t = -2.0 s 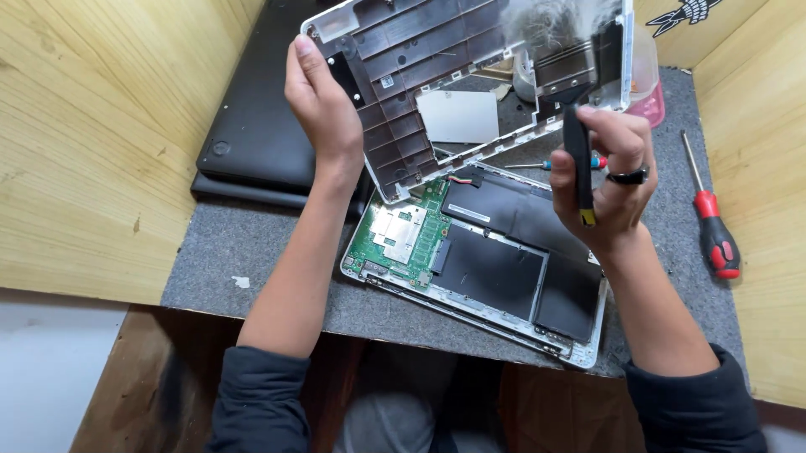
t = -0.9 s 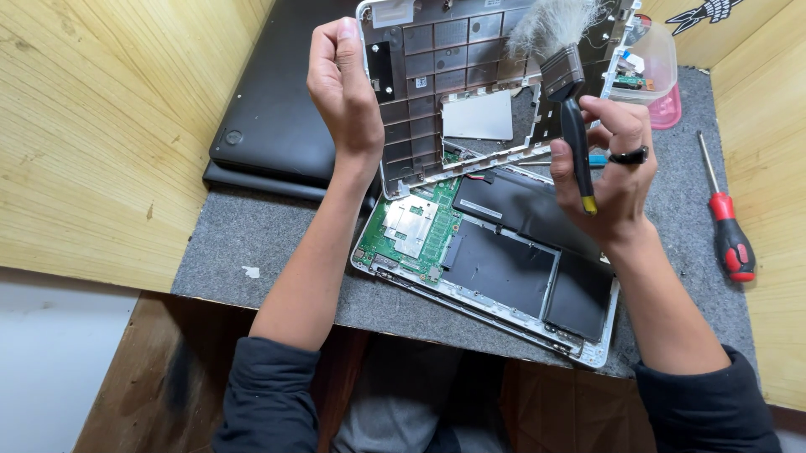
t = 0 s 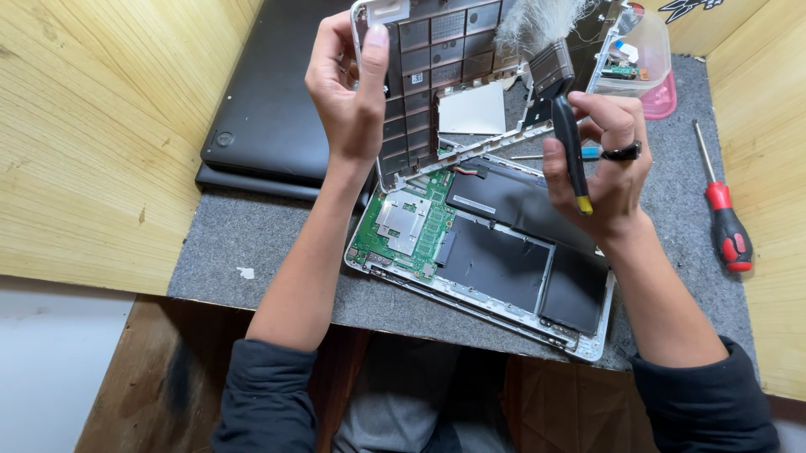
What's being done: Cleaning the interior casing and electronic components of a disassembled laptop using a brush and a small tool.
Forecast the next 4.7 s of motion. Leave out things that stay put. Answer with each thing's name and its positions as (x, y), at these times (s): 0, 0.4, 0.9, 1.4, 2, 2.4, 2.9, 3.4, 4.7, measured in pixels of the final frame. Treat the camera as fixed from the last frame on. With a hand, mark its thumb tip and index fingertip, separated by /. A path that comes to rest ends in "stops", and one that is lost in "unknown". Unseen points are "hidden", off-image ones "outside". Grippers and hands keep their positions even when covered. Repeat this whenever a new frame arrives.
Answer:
black brush with yellow-tipped handle: (558, 92) (555, 91) (559, 96) (561, 108) (558, 108) (556, 107) (555, 107) (550, 109) (606, 83)
left hand: (379, 38)/(381, 28) (391, 42)/(380, 31) (388, 43)/(380, 44) (393, 60)/(382, 48) (387, 66)/(381, 45) (394, 54)/(382, 46) (393, 54)/(379, 36) (392, 51)/(377, 30) (379, 73)/(383, 34)
right hand: (552, 135)/(581, 95) (553, 135)/(578, 96) (553, 139)/(579, 99) (553, 143)/(579, 104) (548, 145)/(576, 107) (547, 144)/(574, 107) (546, 146)/(571, 109) (546, 145)/(568, 111) (603, 110)/(628, 68)

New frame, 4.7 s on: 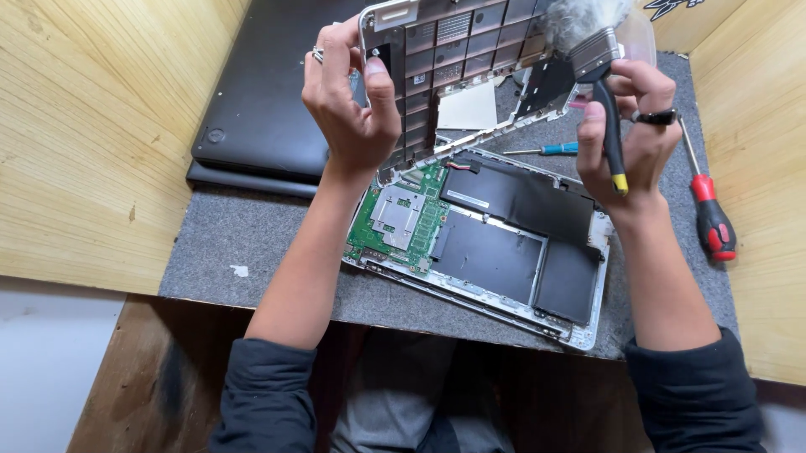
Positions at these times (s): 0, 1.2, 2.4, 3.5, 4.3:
black brush with yellow-tipped handle: (600, 78) (541, 110) (594, 79) (545, 146) (627, 80)
left hand: (376, 67)/(380, 27) (380, 58)/(376, 20) (381, 60)/(378, 22) (373, 34)/(362, 34) (359, 30)/(370, 25)
right hand: (596, 105)/(621, 63) (538, 139)/(559, 101) (587, 106)/(614, 67) (563, 169)/(556, 146) (618, 90)/(622, 80)

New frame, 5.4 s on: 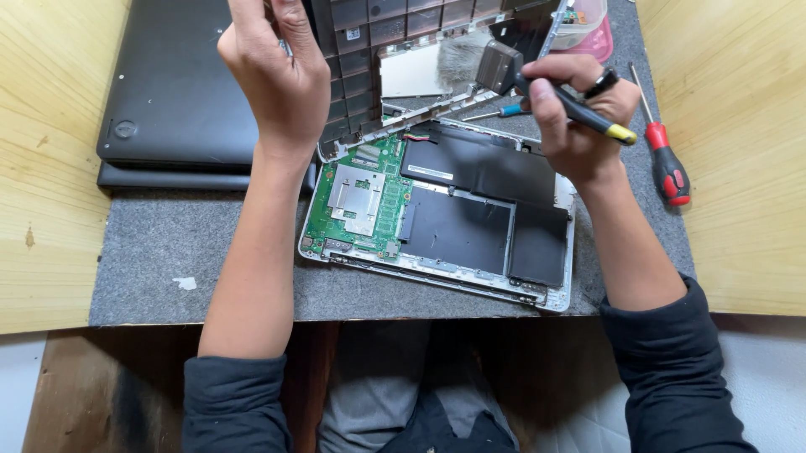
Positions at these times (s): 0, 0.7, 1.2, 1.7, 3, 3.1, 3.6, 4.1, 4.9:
black brush with yellow-tipped handle: (523, 82) (524, 49) (680, 36) (516, 72) (573, 22) (548, 42) (474, 126) (427, 158) (569, 77)
left hand: outside outside outside/(308, 4) outside outside/(290, 36) outside/(288, 29) outside/(288, 9) outside/(287, 50) outside
right hand: (540, 82)/(530, 69) (533, 62)/(539, 45) (666, 2)/outside (523, 93)/(529, 77) (564, 35)/(579, 21) (551, 58)/(561, 45) (474, 122)/(484, 133) (448, 182)/(430, 161) (615, 43)/(613, 45)

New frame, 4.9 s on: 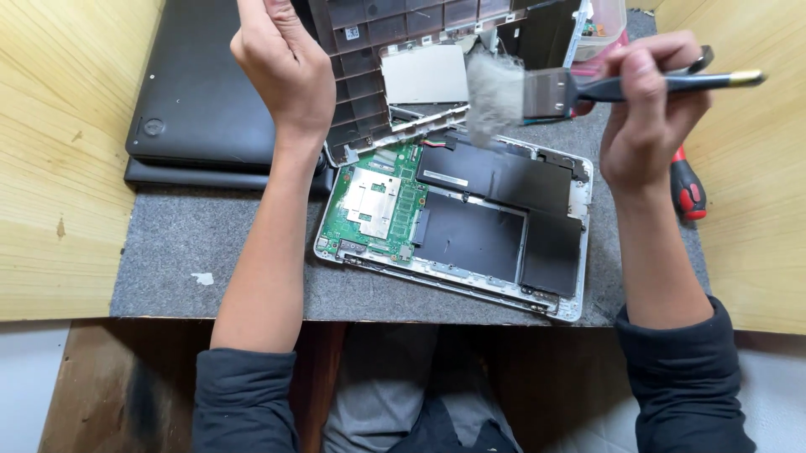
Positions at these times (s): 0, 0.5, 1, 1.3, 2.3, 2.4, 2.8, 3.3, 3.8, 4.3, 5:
black brush with yellow-tipped handle: (586, 91) (569, 41) (646, 32) (588, 64) (568, 100) (543, 128) (603, 33) (526, 65) (401, 122) (396, 113) (402, 160)
left hand: outside outside/(311, 13) outside outside outside/(314, 10) outside/(314, 11) outside (288, 11)/outside (280, 8)/outside outside/(315, 39) outside/(306, 45)
right hand: (633, 59)/(631, 61) (553, 68)/(563, 62) (623, 29)/(635, 12) (594, 65)/(584, 77) (581, 72)/(563, 99) (550, 97)/(545, 121) (584, 52)/(593, 32) (508, 105)/(522, 69) (403, 122)/(404, 125) (392, 120)/(391, 128) (384, 160)/(412, 174)

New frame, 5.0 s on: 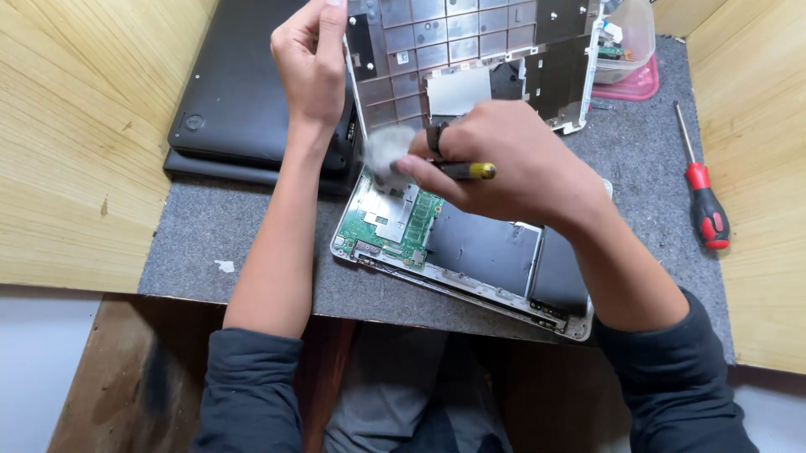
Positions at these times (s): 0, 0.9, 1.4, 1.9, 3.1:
silver laptop bottom cover: (472, 60) (471, 54) (476, 49) (488, 57) (477, 41)
black brush with yellow-tipped handle: (426, 164) (534, 41) (428, 103) (553, 31) (436, 87)
left hand: (335, 3)/(343, 48) outside/(356, 14) outside/(358, 0) outside/(380, 23) outside/(359, 9)
right hand: (408, 162)/(434, 178) (515, 2)/(504, 16) (420, 113)/(415, 122) (528, 17)/(545, 61) (440, 99)/(425, 106)

